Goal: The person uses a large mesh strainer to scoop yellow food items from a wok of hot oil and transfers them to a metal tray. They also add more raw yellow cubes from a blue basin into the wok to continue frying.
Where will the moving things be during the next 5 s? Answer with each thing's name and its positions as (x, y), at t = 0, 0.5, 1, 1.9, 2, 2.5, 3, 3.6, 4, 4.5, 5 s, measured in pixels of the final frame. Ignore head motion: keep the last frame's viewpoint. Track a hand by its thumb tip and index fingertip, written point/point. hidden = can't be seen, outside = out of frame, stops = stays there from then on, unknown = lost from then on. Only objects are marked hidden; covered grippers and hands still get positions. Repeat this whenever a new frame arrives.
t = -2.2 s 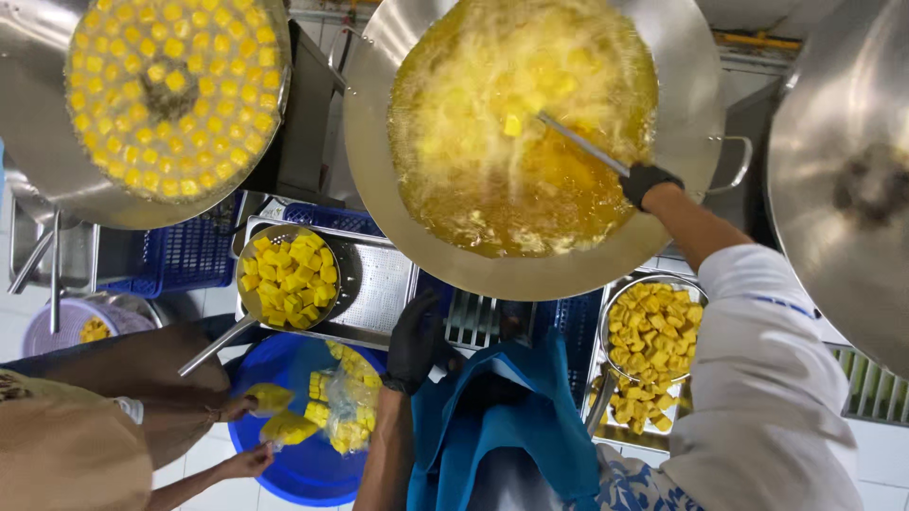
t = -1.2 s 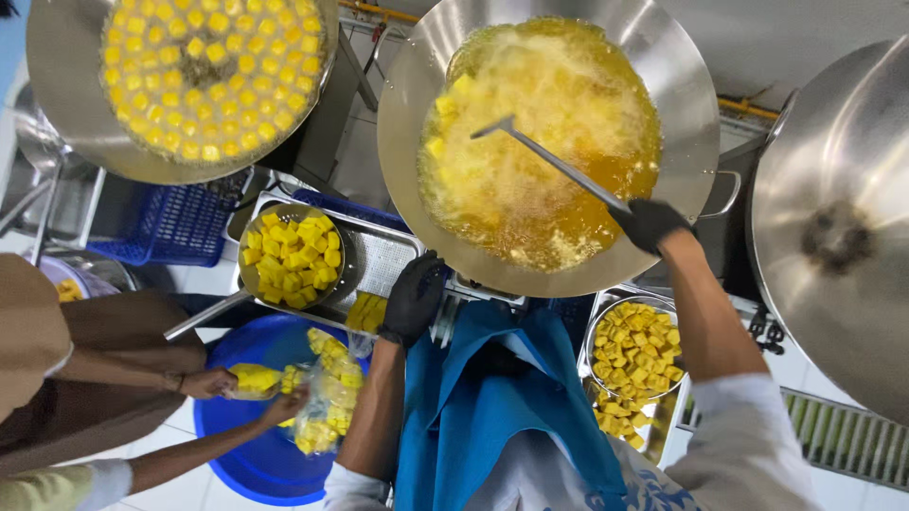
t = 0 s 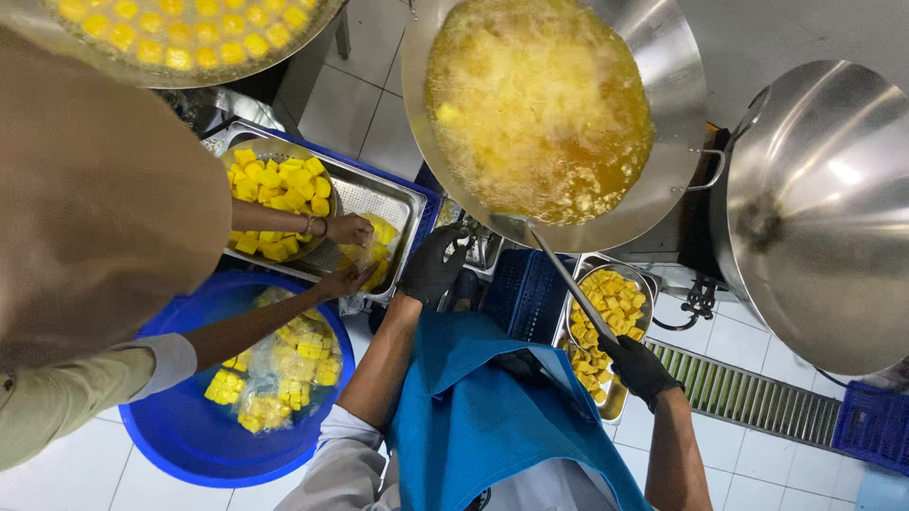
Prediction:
long-handled metal spatula: (565, 277) (546, 272) (529, 214) (547, 88) (558, 87) (595, 215) (566, 256) (515, 142) (528, 92) (632, 183) (609, 248)
left hand: (463, 250)/(465, 232) (448, 250)/(450, 232) (449, 254)/(449, 232) (419, 272)/(411, 258) (419, 259)/(413, 245) (438, 232)/(437, 216) (440, 238)/(440, 221) (439, 250)/(432, 234) (454, 252)/(448, 238) (488, 229)/(486, 217) (488, 224)/(486, 201)
right hand: (602, 336)/(609, 343) (578, 334)/(580, 349) (543, 252)/(554, 271) (548, 126)/(545, 138) (564, 126)/(563, 136) (633, 281)/(629, 299) (597, 297)/(604, 314) (531, 180)/(538, 197) (540, 125)/(536, 143) (657, 243)/(642, 257) (635, 299)/(630, 312)

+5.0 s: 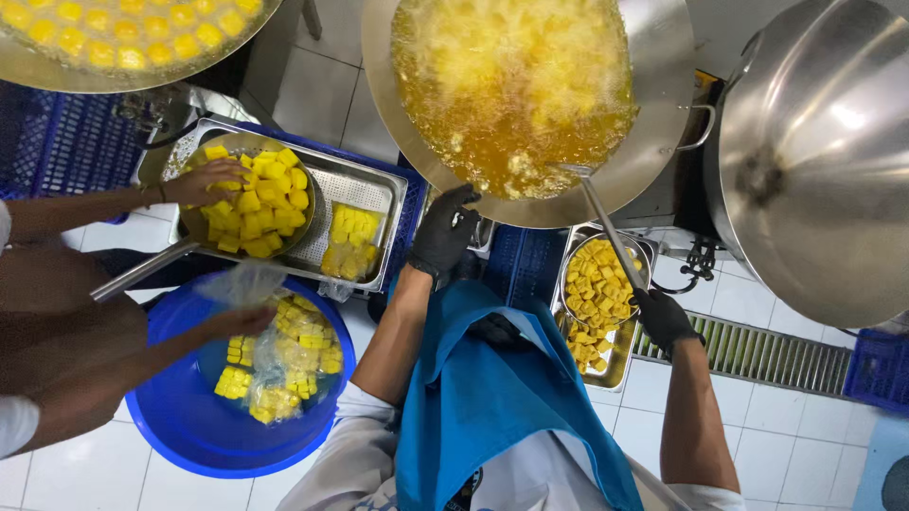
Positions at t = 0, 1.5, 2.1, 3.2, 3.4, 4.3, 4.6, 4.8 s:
long-handled metal spatula: (612, 236) (571, 190) (506, 90) (569, 238) (572, 244) (556, 241) (572, 235) (565, 241)
left hand: (473, 216)/(471, 190) (440, 235)/(438, 214) (419, 240)/(415, 226) (462, 218)/(462, 201) (460, 219)/(460, 202) (452, 222)/(453, 204) stops
right hand: (638, 292)/(632, 305) (584, 232)/(596, 248) (519, 142)/(529, 152) (590, 292)/(581, 313) (593, 298)/(581, 317) (582, 297)/(573, 318) (587, 319)/(570, 313) (579, 326)/(575, 331)

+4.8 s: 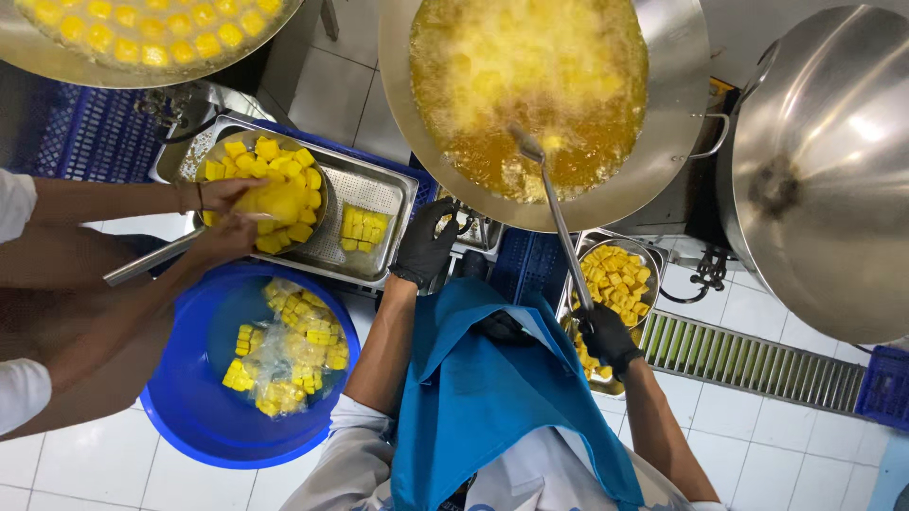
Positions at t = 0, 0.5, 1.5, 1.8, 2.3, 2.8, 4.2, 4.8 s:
long-handled metal spatula: (562, 233) (596, 256) (543, 197) (496, 139) (509, 52) (596, 147) (470, 84) (578, 139)
left hand: (454, 225)/(451, 205) (456, 222)/(452, 205) (414, 242)/(411, 222) (414, 227)/(409, 208) (435, 233)/(431, 211) (433, 217)/(433, 200) (393, 246)/(391, 234) (418, 228)/(418, 209)
right hand: (583, 316)/(579, 322) (631, 309)/(628, 329) (567, 236)/(576, 242) (524, 197)/(525, 191) (516, 91)/(520, 101) (632, 198)/(630, 219) (476, 125)/(490, 133) (601, 198)/(601, 218)

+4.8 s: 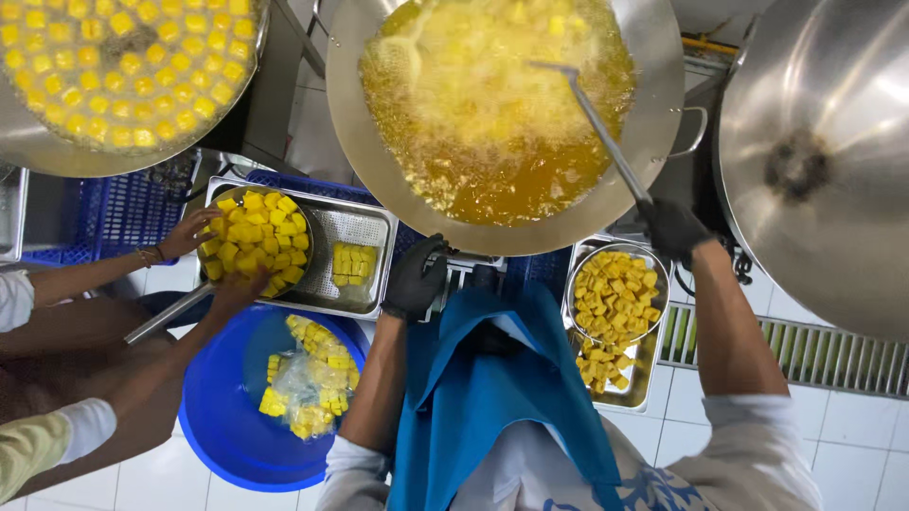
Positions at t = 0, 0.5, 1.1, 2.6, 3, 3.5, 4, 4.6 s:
long-handled metal spatula: (606, 139) (588, 236) (611, 218) (569, 95) (638, 182) (598, 204) (553, 119) (527, 69)
left hand: (442, 261)/(440, 240) (455, 260)/(458, 244) (451, 259)/(453, 244) (445, 243)/(445, 229) (493, 235)/(494, 218) (501, 240)/(504, 225) (488, 243)/(489, 224) (447, 209)/(448, 192)
right hand: (636, 204)/(638, 223) (631, 283)/(637, 294) (642, 257)/(655, 260) (602, 149)/(596, 167) (674, 239)/(677, 249) (626, 255)/(634, 256) (568, 156)/(580, 159) (549, 112)/(547, 133)

